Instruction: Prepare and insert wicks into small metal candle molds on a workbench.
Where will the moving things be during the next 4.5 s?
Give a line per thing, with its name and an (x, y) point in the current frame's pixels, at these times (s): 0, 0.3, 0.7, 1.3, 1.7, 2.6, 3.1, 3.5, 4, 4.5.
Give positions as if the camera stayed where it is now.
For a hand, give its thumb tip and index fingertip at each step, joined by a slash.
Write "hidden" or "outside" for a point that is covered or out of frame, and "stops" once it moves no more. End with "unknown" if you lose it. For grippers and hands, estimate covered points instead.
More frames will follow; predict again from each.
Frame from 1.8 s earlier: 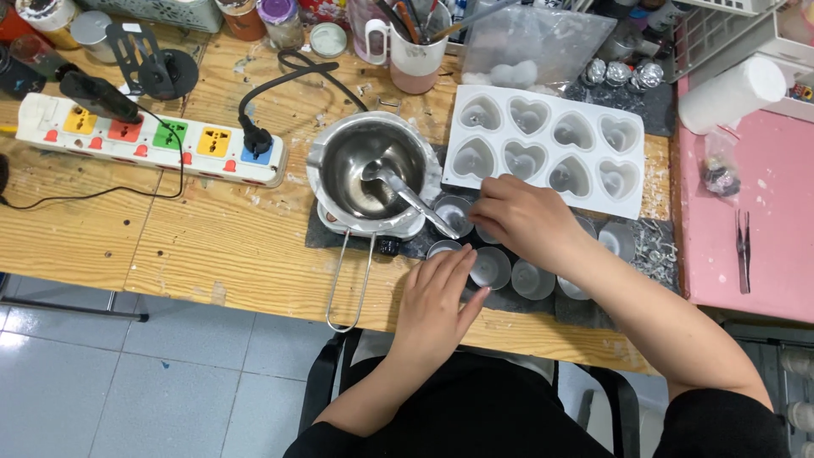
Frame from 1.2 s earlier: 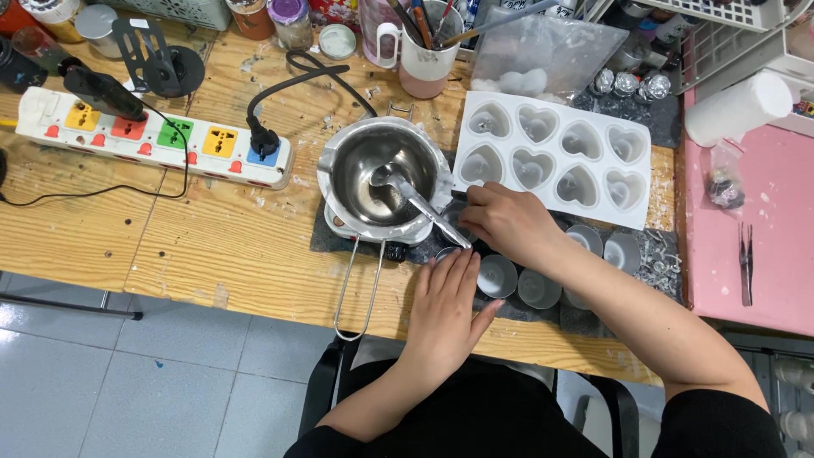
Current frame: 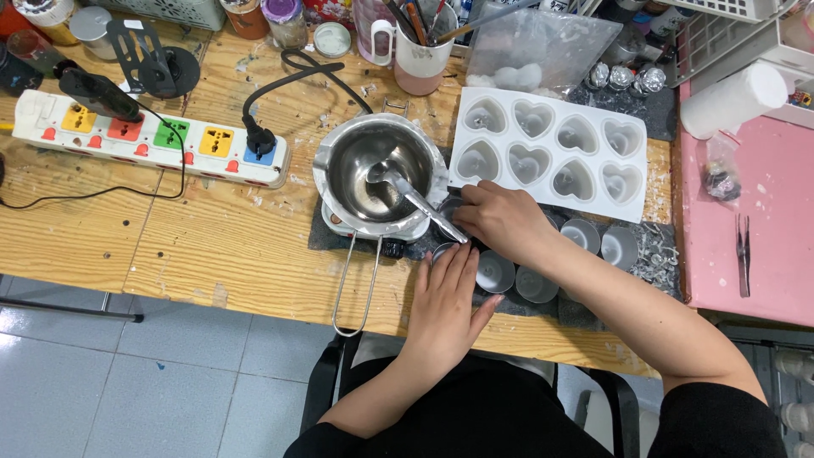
short candle wick with metal tab: hidden hidden hidden hidden hidden (663, 233) (696, 270) (693, 301) (681, 304) (701, 318)
left hand: (499, 299)/(470, 252) (498, 299)/(470, 252) (504, 301)/(486, 255) (612, 292)/(617, 258) (644, 260)/(651, 252) (634, 245)/(635, 234) (708, 259)/(694, 260) (705, 299)/(701, 282) (690, 307)/(669, 293) (692, 283)/(659, 273)
right hand: (463, 228)/(462, 220) (462, 228)/(462, 222) (498, 225)/(495, 213) (699, 257)/(707, 245) (671, 271)/(678, 253) (679, 239)/(680, 236) (702, 288)/(702, 287) (675, 305)/(697, 298) (673, 312)/(690, 306) (697, 326)/(712, 329)

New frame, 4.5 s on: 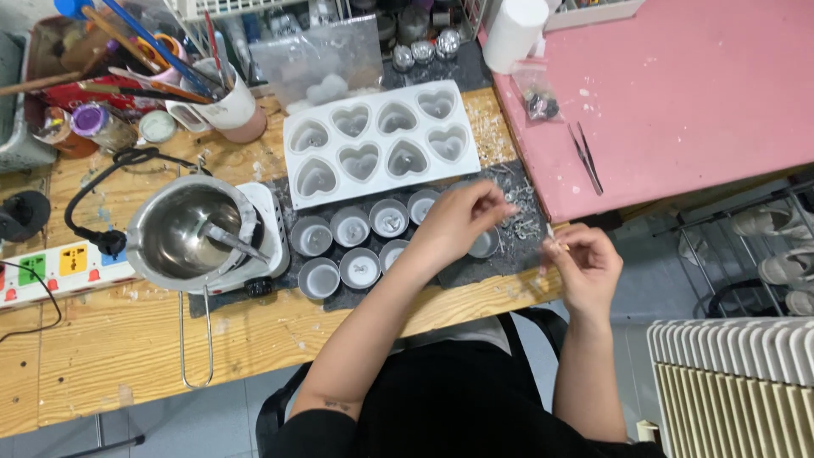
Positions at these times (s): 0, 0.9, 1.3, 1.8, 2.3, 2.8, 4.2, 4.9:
short candle wick with metal tab: (552, 237) (507, 244) (457, 262) (409, 268) (363, 269) (331, 283) hidden hidden
left hand: (516, 212)/(496, 214) (491, 252)/(494, 236) (448, 278)/(446, 265) (407, 275)/(400, 265) (366, 273)/(358, 263) (344, 292)/(321, 273) (332, 299)/(305, 280) (338, 300)/(302, 280)
right hand: (553, 245)/(562, 243) (516, 246)/(505, 232) (461, 273)/(463, 255) (419, 270)/(415, 262) (369, 277)/(360, 266) (345, 281)/(339, 275) (330, 288)/(326, 278) (330, 288)/(327, 281)

